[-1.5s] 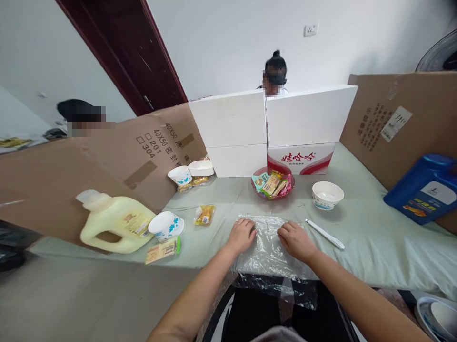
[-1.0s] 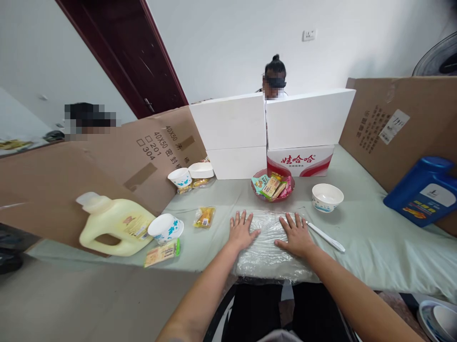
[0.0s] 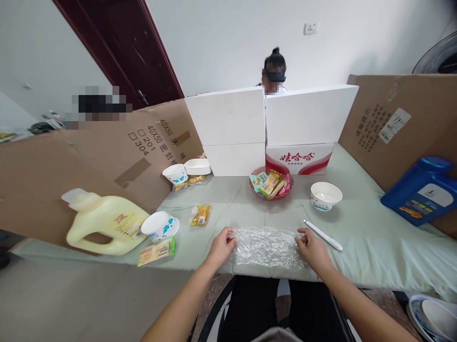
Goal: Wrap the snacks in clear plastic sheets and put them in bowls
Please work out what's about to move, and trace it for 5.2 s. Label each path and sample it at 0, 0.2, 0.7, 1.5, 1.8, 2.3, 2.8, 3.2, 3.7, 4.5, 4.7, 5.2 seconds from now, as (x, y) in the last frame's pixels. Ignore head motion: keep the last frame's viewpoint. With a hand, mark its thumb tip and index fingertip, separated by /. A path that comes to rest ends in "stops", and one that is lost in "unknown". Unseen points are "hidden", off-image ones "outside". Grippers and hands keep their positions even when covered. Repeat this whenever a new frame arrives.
clear plastic sheet: (266, 249) (267, 250) (267, 251) (267, 249) (264, 252) (269, 253) (267, 243) (268, 242) (267, 243) (288, 265) (285, 262) (276, 245)
left hand: (236, 239)/(235, 233) (236, 239)/(234, 229) (232, 238)/(231, 230) (274, 264)/(273, 237) (248, 253)/(244, 231) (235, 275)/(241, 269) (236, 238)/(238, 238) (240, 232)/(238, 235) (265, 241)/(264, 227) (280, 256)/(279, 238) (283, 267)/(287, 248) (277, 259)/(284, 243)
right hand: (298, 239)/(297, 234) (301, 240)/(301, 229) (300, 242)/(298, 236) (273, 253)/(272, 234) (282, 256)/(285, 234) (306, 281)/(297, 278) (298, 239)/(296, 239) (296, 237)/(296, 240) (269, 252)/(267, 234) (318, 305)/(305, 302) (303, 287)/(293, 289) (279, 227)/(278, 230)

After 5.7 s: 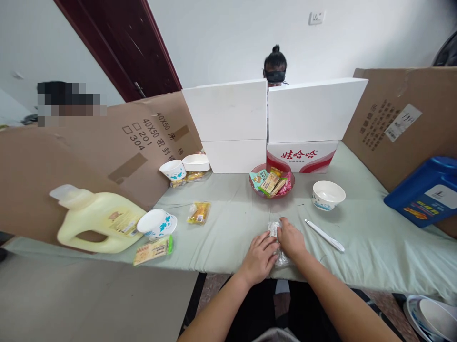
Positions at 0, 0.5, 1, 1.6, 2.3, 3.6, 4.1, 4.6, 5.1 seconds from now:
clear plastic sheet: (278, 244) (280, 243) (285, 243) (286, 246) (287, 240) (282, 243) (325, 188) hidden hidden
clear plastic sheet: (197, 214) (197, 214) (197, 214) (197, 214) (197, 214) (197, 214) (197, 214) (197, 214) (207, 207)
yellow snack packet: (199, 213) (199, 213) (199, 213) (199, 213) (199, 213) (199, 213) (199, 213) (199, 213) (208, 206)
white utility knife: (325, 236) (325, 236) (325, 236) (325, 236) (325, 236) (325, 236) (325, 236) (325, 236) (317, 230)
left hand: (276, 256)/(281, 247) (278, 258)/(281, 240) (279, 239)/(288, 235) (287, 279)/(287, 258) (277, 231)/(278, 233) (267, 225)/(266, 223) (271, 227)/(272, 228) (265, 229)/(266, 225) (215, 211)/(209, 205)
right hand: (282, 227)/(282, 220) (279, 247)/(278, 229) (285, 279)/(283, 248) (293, 282)/(288, 254) (296, 241)/(295, 243) (285, 259)/(277, 247) (331, 187)/(324, 186) (321, 197)/(320, 196) (325, 251)/(323, 241)

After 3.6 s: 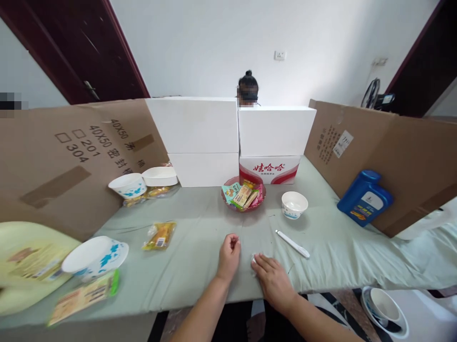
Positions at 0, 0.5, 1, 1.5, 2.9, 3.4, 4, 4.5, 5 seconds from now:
clear plastic sheet: (255, 258) (292, 199) hidden hidden hidden hidden hidden hidden hidden
clear plastic sheet: (158, 237) (158, 237) (158, 237) (172, 228) (241, 253) (241, 253) (246, 264) (255, 266) (243, 259)
yellow snack packet: (161, 236) (161, 236) (161, 236) (174, 226) (248, 250) (248, 250) (248, 250) (252, 244) (230, 237)
white utility knife: (293, 243) (293, 243) (293, 243) (287, 240) (300, 252) (308, 253) stops
left hand: (239, 241)/(239, 239) (244, 242)/(245, 243) (237, 246)/(239, 242) (181, 231)/(174, 226) (212, 252)/(210, 244) (215, 271)/(223, 272) (246, 280)/(249, 280) (250, 251)/(249, 233) (217, 218)/(216, 221)
right hand: (259, 275)/(250, 264) (297, 198)/(292, 197) (290, 207)/(289, 206) (295, 261)/(293, 250) (305, 254)/(300, 246) (284, 268)/(280, 269) (264, 282)/(260, 286) (263, 284)/(260, 288) (263, 285)/(261, 290)

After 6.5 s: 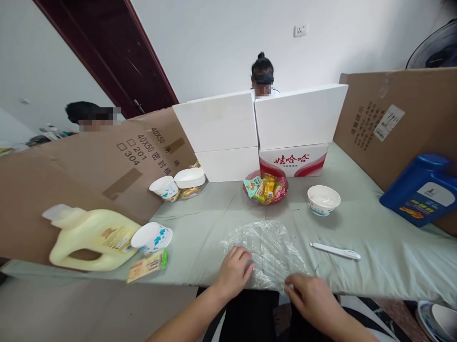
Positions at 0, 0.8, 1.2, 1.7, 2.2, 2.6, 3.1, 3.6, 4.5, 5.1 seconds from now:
clear plastic sheet: (263, 254) (260, 257) (262, 255) (279, 266) (269, 266) (272, 266) (272, 266) (270, 239) (269, 244) (266, 245)
left hand: (252, 262)/(255, 258) (239, 230)/(232, 227) (242, 220)/(239, 216) (269, 245)/(273, 232) (243, 239)/(242, 224) (243, 291)/(247, 283) (239, 282)/(236, 281) (243, 234)/(244, 228) (271, 249)/(268, 230) (245, 275)/(249, 260)
right hand: (288, 279)/(286, 280) (280, 216)/(285, 219) (291, 222)/(285, 214) (287, 231)/(279, 218) (274, 241)/(281, 220) (290, 260)/(285, 242) (307, 310)/(290, 302) (300, 242)/(303, 229) (276, 245)/(272, 231) (291, 271)/(286, 254)

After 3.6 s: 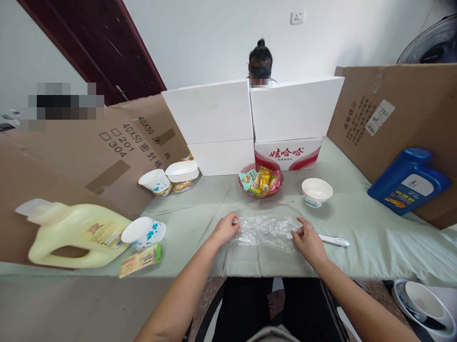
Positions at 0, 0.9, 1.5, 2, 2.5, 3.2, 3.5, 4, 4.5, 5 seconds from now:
clear plastic sheet: (266, 231) (265, 236) (263, 236) (264, 240) (261, 240) (261, 236) (265, 239) (275, 256) (268, 245) (269, 247)
left hand: (239, 226)/(240, 221) (267, 240)/(264, 223) (241, 266)/(245, 252) (232, 257)/(238, 258) (230, 234)/(234, 232) (252, 236)/(253, 228) (251, 247)/(247, 228) (260, 243)/(263, 231) (273, 269)/(276, 249) (260, 250)/(264, 244)
right hand: (294, 232)/(297, 220) (271, 236)/(267, 223) (286, 259)/(281, 244) (298, 266)/(295, 258) (292, 235)/(288, 234) (267, 241)/(263, 229) (277, 262)/(278, 236) (310, 283)/(295, 278) (275, 241)/(270, 243) (265, 231)/(263, 222)

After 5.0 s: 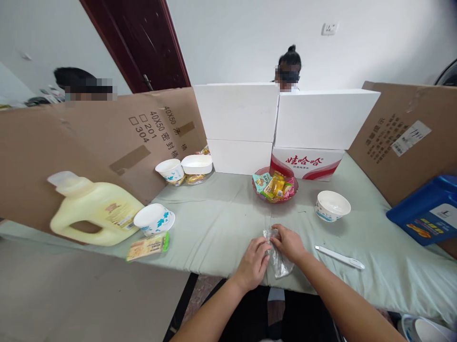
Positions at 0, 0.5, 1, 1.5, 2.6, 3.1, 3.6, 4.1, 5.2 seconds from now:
clear plastic sheet: (278, 255) (274, 251) (282, 256) (282, 260) (279, 251) (278, 247) (277, 245) hidden hidden
left hand: (269, 257)/(274, 252) (270, 255)/(274, 255) (279, 245)/(283, 240) (280, 248)/(287, 242) (277, 249)/(284, 240) (276, 247)/(280, 237) (276, 249)/(279, 240) (254, 258)/(259, 244) (244, 229)/(247, 221)
right hand: (274, 238)/(273, 228) (273, 273)/(273, 246) (291, 308)/(283, 281) (288, 296)/(279, 270) (284, 250)/(280, 249) (280, 242)/(282, 243) (281, 252)/(280, 237) (283, 273)/(272, 262) (284, 259)/(280, 261)

